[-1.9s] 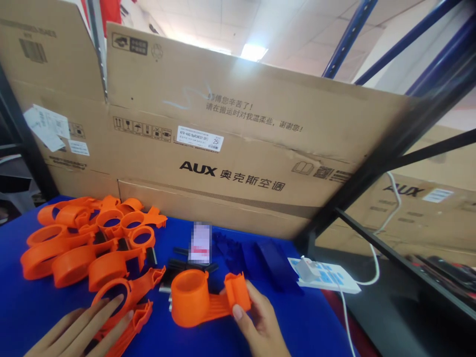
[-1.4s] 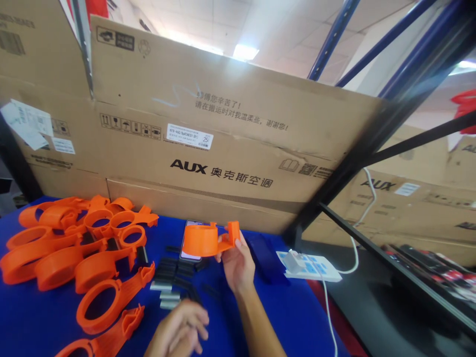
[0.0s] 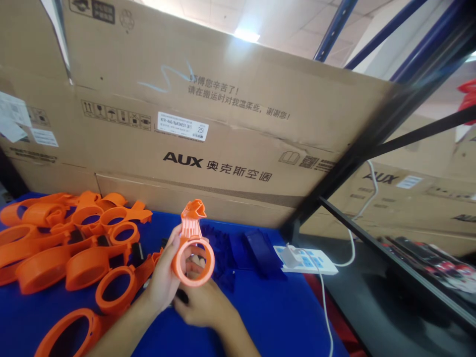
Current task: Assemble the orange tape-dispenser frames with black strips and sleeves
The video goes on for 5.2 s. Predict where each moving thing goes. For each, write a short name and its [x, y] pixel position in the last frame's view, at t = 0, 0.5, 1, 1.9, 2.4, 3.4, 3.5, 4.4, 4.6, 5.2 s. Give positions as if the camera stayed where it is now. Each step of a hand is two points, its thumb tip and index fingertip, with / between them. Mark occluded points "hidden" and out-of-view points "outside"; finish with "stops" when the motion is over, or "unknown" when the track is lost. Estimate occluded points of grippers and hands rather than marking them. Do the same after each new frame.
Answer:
orange tape-dispenser frame: [193, 245] [192, 259] [195, 258] [193, 286] [191, 285] [193, 285] [191, 286] [190, 289] [190, 288] [187, 285]
silver metal strip: hidden hidden [219, 249] [225, 240] [221, 240] [217, 241] [215, 241] [200, 243] [197, 242] hidden
left hand: [182, 234]/[193, 224] [182, 246]/[184, 230] [189, 241]/[187, 233] [198, 250]/[199, 250] [197, 247]/[196, 247] [197, 246]/[197, 251] [197, 246]/[198, 252] [195, 254]/[197, 253] [195, 253]/[197, 249] [190, 248]/[192, 251]
right hand: [175, 297]/[171, 289] [176, 288]/[176, 281] [226, 237]/[229, 229] [227, 241]/[234, 232] [224, 242]/[229, 234] [220, 242]/[222, 238] [218, 243]/[220, 238] [209, 253]/[210, 229] [208, 258]/[210, 228] [214, 256]/[214, 226]

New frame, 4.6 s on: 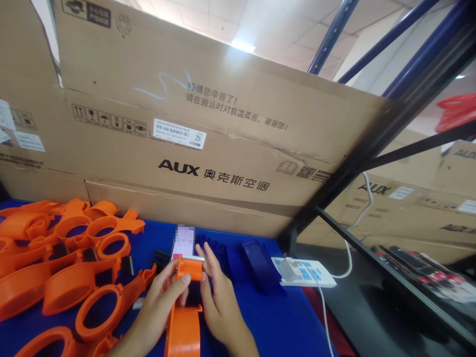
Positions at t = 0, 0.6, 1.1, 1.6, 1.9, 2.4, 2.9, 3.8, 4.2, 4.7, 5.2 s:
orange tape-dispenser frame: [184, 311] [181, 308] [179, 310] [182, 315] [184, 315] [185, 318] [179, 319] [177, 324] [177, 325] [176, 318] [176, 319]
black sleeve: hidden hidden hidden [205, 265] [197, 267] [192, 273] [183, 273] [186, 277] [185, 275] [178, 265] [178, 266]
left hand: [190, 271]/[192, 264] [185, 265]/[186, 268] [184, 267]/[185, 278] [189, 274]/[191, 271] [191, 278]/[192, 268] [191, 277]/[192, 272] [185, 270]/[186, 283] [188, 276]/[187, 286] [186, 274]/[185, 287] [181, 265]/[182, 283] [182, 264]/[183, 285]
right hand: [204, 275]/[206, 242] [210, 273]/[211, 240] [205, 277]/[198, 269] [213, 271]/[209, 253] [211, 276]/[204, 262] [205, 282]/[197, 269] [224, 260]/[222, 251] [217, 273]/[218, 261] [216, 272]/[215, 265] [208, 264]/[208, 249] [208, 268]/[209, 260]

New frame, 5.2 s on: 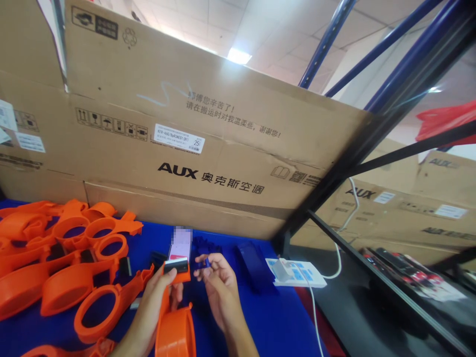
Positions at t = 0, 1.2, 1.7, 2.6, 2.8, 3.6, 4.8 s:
orange tape-dispenser frame: [174, 317] [184, 315] [183, 317] [176, 321] [176, 321] [179, 322] [174, 325]
black sleeve: [176, 266] [174, 267] [178, 268] [180, 272] [181, 271] [179, 271] [180, 279]
small blue plastic cap: [204, 264] [200, 271] [201, 269] [203, 277] [203, 279] [196, 281] [191, 289]
left hand: [179, 264]/[180, 284] [176, 265]/[181, 263] [179, 266]/[184, 263] [182, 270]/[184, 265] [182, 269]/[186, 265] [182, 270]/[183, 264] [186, 273]/[190, 279]
right hand: [205, 268]/[206, 260] [197, 270]/[194, 255] [202, 268]/[200, 247] [198, 279]/[196, 257] [200, 278]/[198, 259] [194, 284]/[197, 278] [198, 275]/[195, 268]

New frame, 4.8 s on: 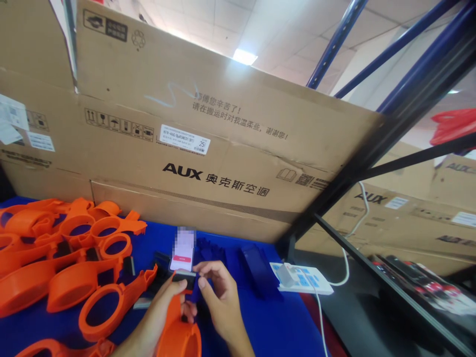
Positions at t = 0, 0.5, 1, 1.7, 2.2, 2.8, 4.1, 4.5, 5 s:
orange tape-dispenser frame: [177, 327] [172, 337] [184, 328] [180, 313] [179, 314] [178, 314] [185, 303] [190, 301] [191, 300]
black sleeve: [184, 281] [185, 281] [196, 275] hidden hidden hidden hidden hidden hidden
small blue plastic cap: [194, 291] [195, 315] [198, 293] [182, 265] [173, 266] [161, 266] [174, 266] [177, 267] [177, 270]
blue plastic guard plate: hidden hidden hidden hidden hidden hidden [215, 273] [204, 276] [202, 279]
left hand: [189, 274]/[193, 281] [191, 277]/[189, 268] [200, 291]/[200, 267] [182, 268]/[183, 257] unknown
right hand: [202, 277]/[199, 270] [202, 302]/[187, 285] [200, 287]/[197, 275] [207, 278]/[198, 258] [209, 276]/[204, 257] [233, 271]/[231, 259] [205, 280]/[209, 252] [196, 285]/[202, 257] [196, 285]/[197, 261]

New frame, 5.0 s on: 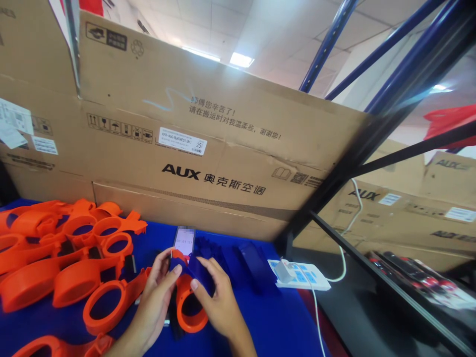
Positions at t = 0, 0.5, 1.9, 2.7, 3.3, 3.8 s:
orange tape-dispenser frame: [190, 295] [186, 284] [169, 276] [190, 291] [138, 245] hidden
small blue plastic cap: [177, 266] [174, 277] hidden hidden hidden hidden
blue plastic guard plate: [201, 274] [200, 277] [187, 292] [201, 258] [160, 223] hidden
left hand: [180, 264]/[174, 247] [173, 274]/[169, 247] [176, 275]/[171, 257] [192, 307]/[184, 268] [141, 233]/[136, 245] unknown
right hand: [194, 280]/[196, 257] [193, 287]/[196, 263] [179, 308]/[193, 266] [207, 280]/[200, 258] [218, 276]/[195, 267] [215, 273]/[195, 267]

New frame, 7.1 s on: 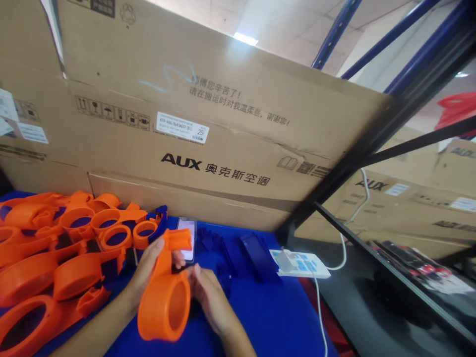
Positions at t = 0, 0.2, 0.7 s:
orange tape-dispenser frame: [165, 288] [148, 268] [151, 270]
left hand: [167, 237]/[177, 251] [152, 223]/[157, 246] [153, 226]/[159, 247]
right hand: [192, 266]/[179, 281] [171, 300]/[169, 288] [165, 304]/[164, 301]

